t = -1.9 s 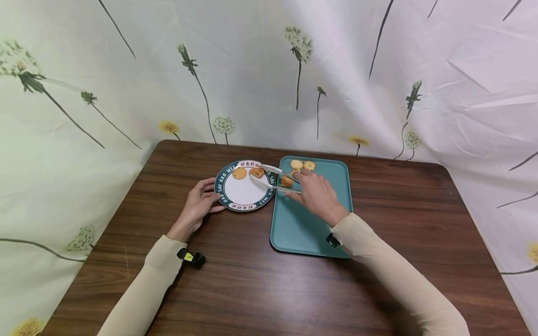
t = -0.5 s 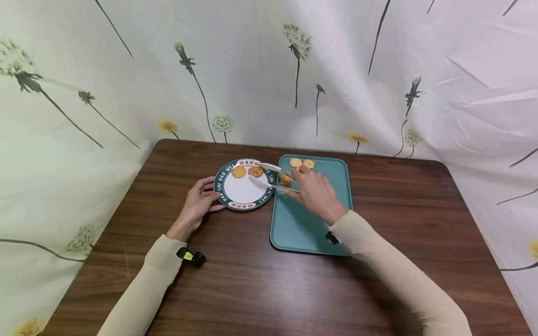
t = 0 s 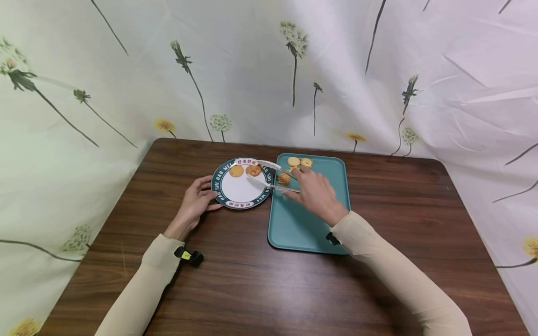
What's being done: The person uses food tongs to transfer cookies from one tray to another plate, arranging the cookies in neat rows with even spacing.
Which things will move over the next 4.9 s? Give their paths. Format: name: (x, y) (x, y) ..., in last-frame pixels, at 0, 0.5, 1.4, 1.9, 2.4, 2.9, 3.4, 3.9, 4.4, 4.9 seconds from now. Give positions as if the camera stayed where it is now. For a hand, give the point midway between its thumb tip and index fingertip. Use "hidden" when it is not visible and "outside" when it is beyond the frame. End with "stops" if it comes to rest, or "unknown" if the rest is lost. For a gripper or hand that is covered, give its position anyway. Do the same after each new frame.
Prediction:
white-tipped metal food tongs: (281, 178) (292, 174) (313, 172) (320, 173) (325, 174) (328, 174) stops
right hand: (276, 184) (285, 179) (306, 177) (314, 178) (318, 178) (322, 179) (324, 180) stops

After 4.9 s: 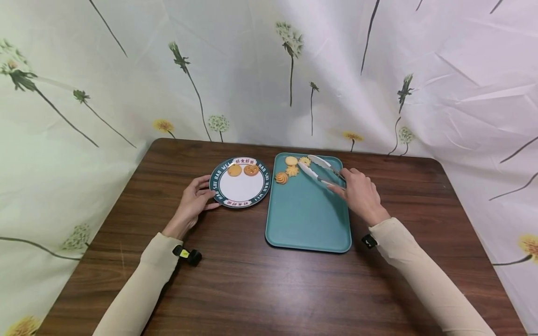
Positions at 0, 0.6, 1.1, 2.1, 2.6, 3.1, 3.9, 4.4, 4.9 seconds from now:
white-tipped metal food tongs: (327, 175) (327, 175) (326, 174) (314, 177) (306, 179) (297, 178) (281, 184) (274, 185) (268, 189)
pale yellow cookie with dark specks: (304, 161) (304, 161) (303, 160) (287, 163) (278, 165) (269, 166) (255, 173) (247, 176) (241, 179)
right hand: (323, 181) (322, 182) (321, 181) (308, 183) (301, 185) (293, 186) (278, 191) (271, 194) (264, 196)

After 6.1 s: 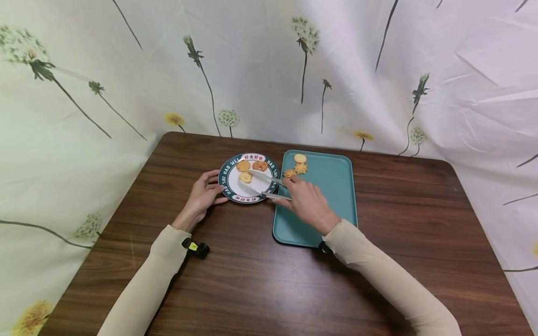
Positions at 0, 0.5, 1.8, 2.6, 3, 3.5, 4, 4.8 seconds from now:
white-tipped metal food tongs: (271, 187) (268, 186) (268, 188) (278, 182) (288, 178) (306, 179) (317, 181) (324, 179)
right hand: (267, 193) (264, 193) (263, 193) (273, 187) (287, 185) (301, 186) (313, 187) (321, 187)

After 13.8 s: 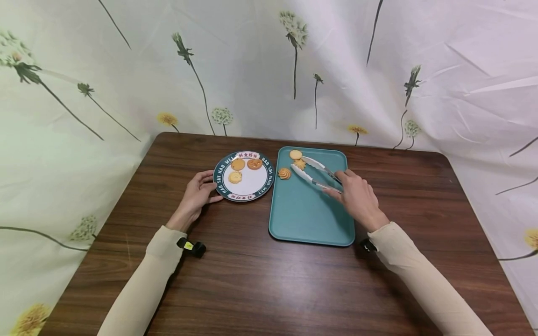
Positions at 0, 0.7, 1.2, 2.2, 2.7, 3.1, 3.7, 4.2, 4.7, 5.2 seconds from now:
white-tipped metal food tongs: (321, 177) (320, 175) (315, 175) (298, 179) (288, 182) (283, 183) (280, 184) stops
golden flower-shaped cookie: (300, 164) (297, 162) (290, 161) (273, 167) (263, 171) (258, 173) (255, 175) stops
right hand: (317, 184) (316, 182) (311, 182) (295, 186) (285, 188) (280, 189) stops

